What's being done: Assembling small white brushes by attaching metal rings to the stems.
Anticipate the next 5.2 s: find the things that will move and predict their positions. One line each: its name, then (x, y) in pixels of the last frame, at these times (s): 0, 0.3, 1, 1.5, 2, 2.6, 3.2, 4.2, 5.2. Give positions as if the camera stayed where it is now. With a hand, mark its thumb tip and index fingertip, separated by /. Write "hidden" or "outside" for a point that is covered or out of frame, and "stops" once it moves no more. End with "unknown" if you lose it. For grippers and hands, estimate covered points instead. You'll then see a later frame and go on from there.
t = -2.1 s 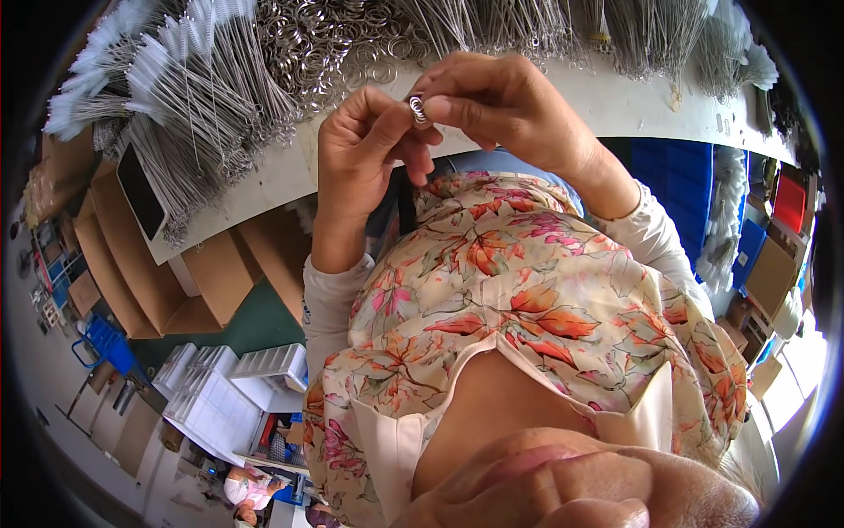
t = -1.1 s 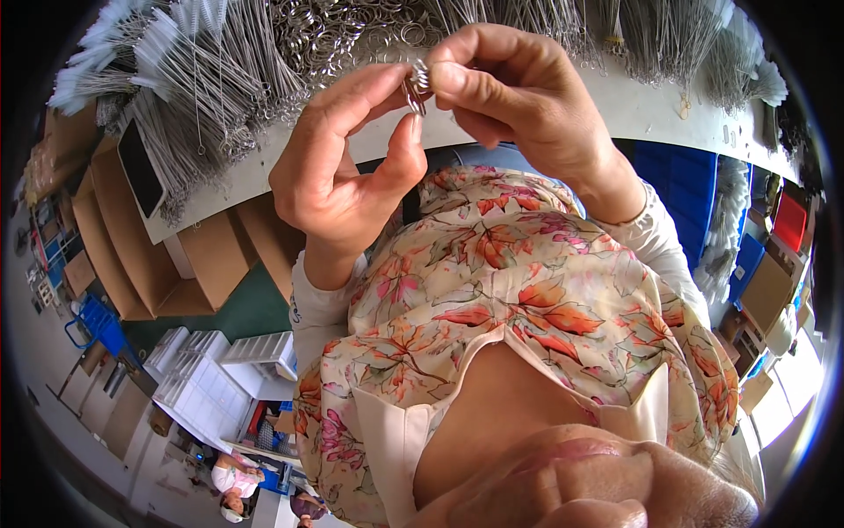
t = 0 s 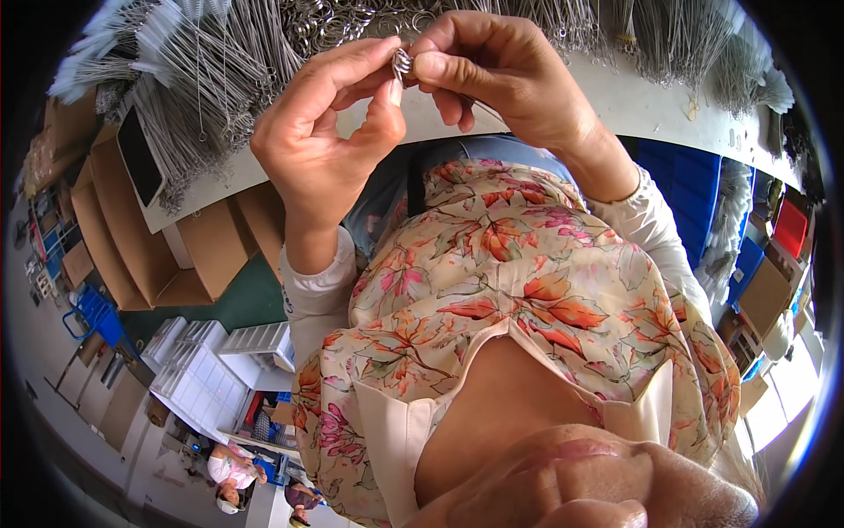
metal split ring: (398, 69) (374, 76) (387, 66) (392, 68) (389, 68) (385, 76) (380, 84) (394, 86) (395, 117)
bunch of white wire-stem brushes: (406, 65) (411, 85) (401, 73) (406, 70) (404, 66) (400, 66) (400, 72) (406, 84) (518, 90)
right hand: (416, 61)/(408, 75) (425, 83)/(427, 97) (417, 71)/(409, 77) (421, 66)/(409, 78) (419, 64)/(408, 80) (418, 65)/(403, 76) (421, 73)/(407, 81) (419, 84)/(409, 92) (433, 108)/(424, 97)

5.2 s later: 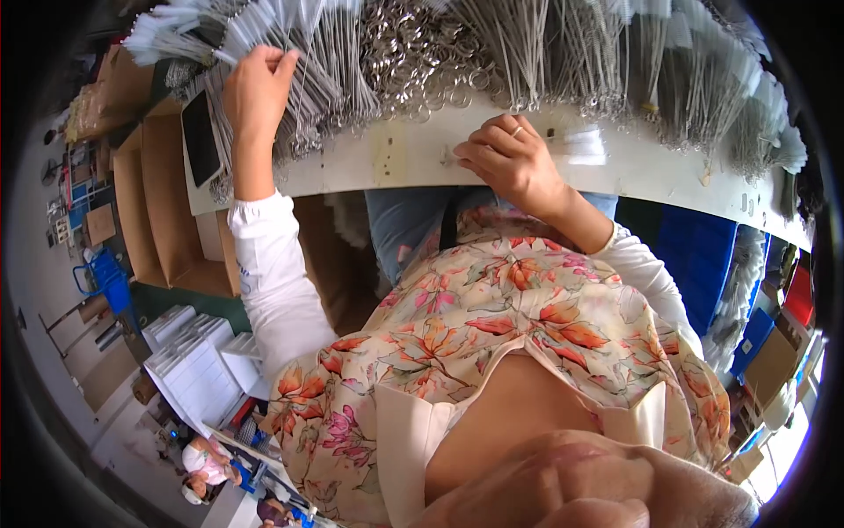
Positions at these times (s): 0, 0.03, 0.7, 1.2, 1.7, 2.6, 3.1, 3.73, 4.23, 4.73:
bunch of white wire-stem brushes: hidden hidden hidden hidden (210, 112) (195, 101) (214, 102) (366, 36) (537, 152) (529, 145)
left hand: (296, 45)/(282, 51) (297, 47)/(284, 54) (290, 13)/(296, 16) (242, 104)/(232, 111) (222, 116)/(221, 123) (197, 107)/(206, 99) (219, 111)/(236, 106) (436, 55)/(442, 16) (566, 94)/(571, 72) (602, 177)/(586, 47)
right hand: (481, 152)/(476, 142) (483, 142)/(480, 131) (477, 4)/(481, 0) (733, 45)/(721, 30) (667, 35)/(672, 36) unknown

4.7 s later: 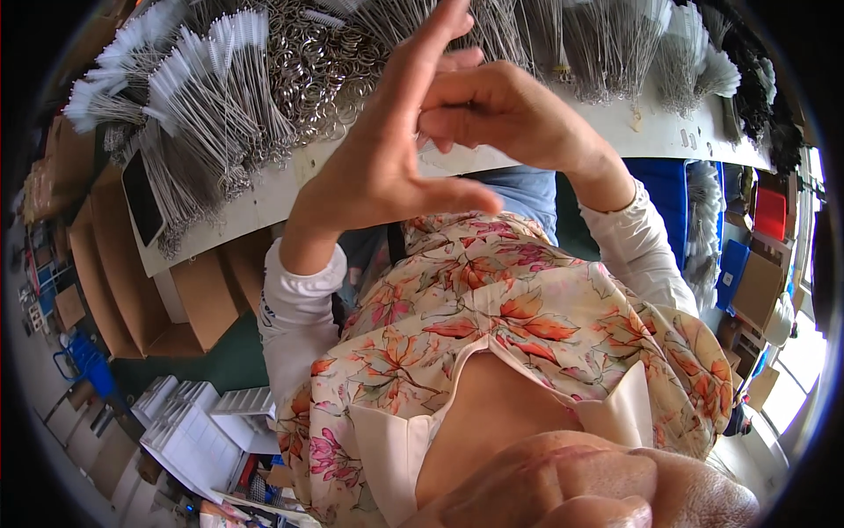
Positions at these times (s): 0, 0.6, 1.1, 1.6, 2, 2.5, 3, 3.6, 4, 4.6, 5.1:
metal split ring: hidden hidden (351, 155) (352, 139) (341, 120) (362, 109) (361, 121) (358, 119) (349, 132) (313, 193) (262, 274)
bunch of white wire-stem brushes: (469, 132) (469, 132) (478, 136) (422, 169) (389, 160) (401, 159) (377, 175) (386, 175) (395, 176) (364, 222) (280, 307)
bunch of white wire-stem brushes: (429, 135) (619, 133) (374, 168) (390, 147) (379, 98) (370, 108) (375, 133) (374, 134) (370, 125) (339, 190) (280, 307)
left hand: (502, 137)/(447, 13) (377, 162)/(356, 147) (352, 157)/(349, 152) (354, 153)/(348, 120) (326, 139)/(314, 92) (330, 125)/(330, 83) (352, 131)/(343, 92) (347, 123)/(347, 83) (316, 122)/(340, 100) (287, 190)/(299, 159) (251, 259)/(267, 252)
right hand: (425, 123)/(412, 128) (557, 143)/(549, 139) (391, 169)/(387, 163) (391, 148)/(387, 157) (382, 108)/(372, 116) (375, 106)/(371, 105) (386, 132)/(380, 134) (394, 129)/(384, 132) (387, 132)/(376, 138) (355, 190)/(342, 188) (358, 205)/(348, 196)

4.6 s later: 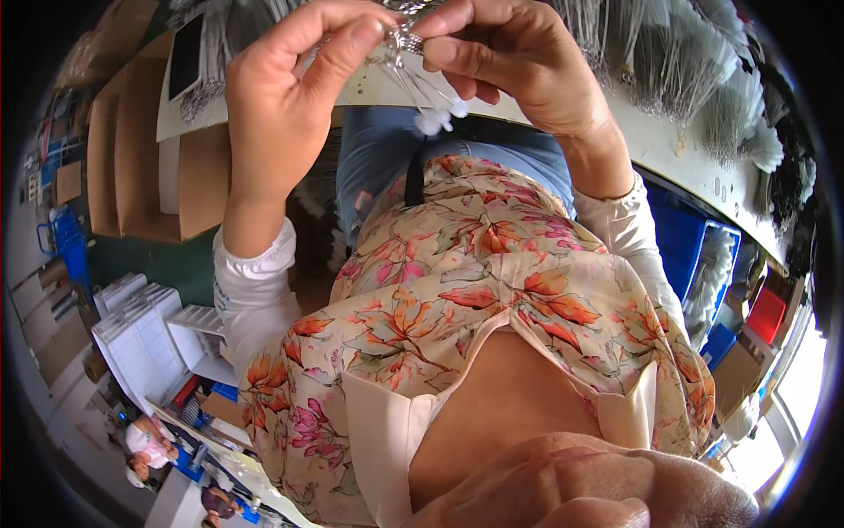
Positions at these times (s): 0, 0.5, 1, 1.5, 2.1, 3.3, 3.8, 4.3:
metal split ring: (394, 32) (293, 118) hidden hidden hidden hidden hidden hidden
bunch of white wire-stem brushes: (422, 92) (281, 181) hidden hidden hidden hidden hidden hidden
bunch of white wire-stem brushes: (415, 48) (284, 178) hidden hidden hidden hidden hidden hidden
left hand: (367, 26)/(386, 14) (280, 110)/(298, 113) (366, 182)/(361, 177) outside outside outside unknown
right hand: (432, 51)/(418, 49) (405, 108)/(397, 99) (414, 91)/(410, 89) outside outside outside unknown

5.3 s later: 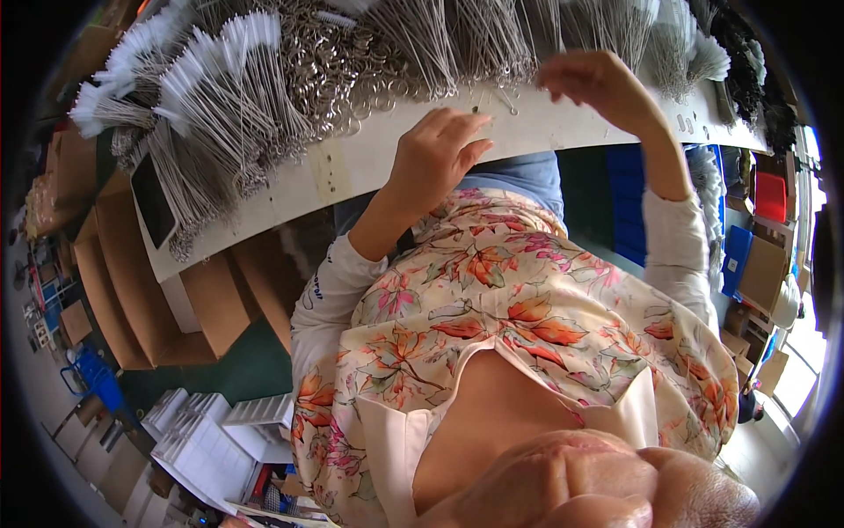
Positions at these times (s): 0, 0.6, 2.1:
bunch of white wire-stem brushes: hidden (534, 176) (512, 175)
left hand: (483, 140)/(485, 116) (461, 154)/(459, 134) (473, 178)/(462, 156)
right hand: (552, 78)/(551, 81) (497, 153)/(498, 170) (477, 159)/(473, 177)

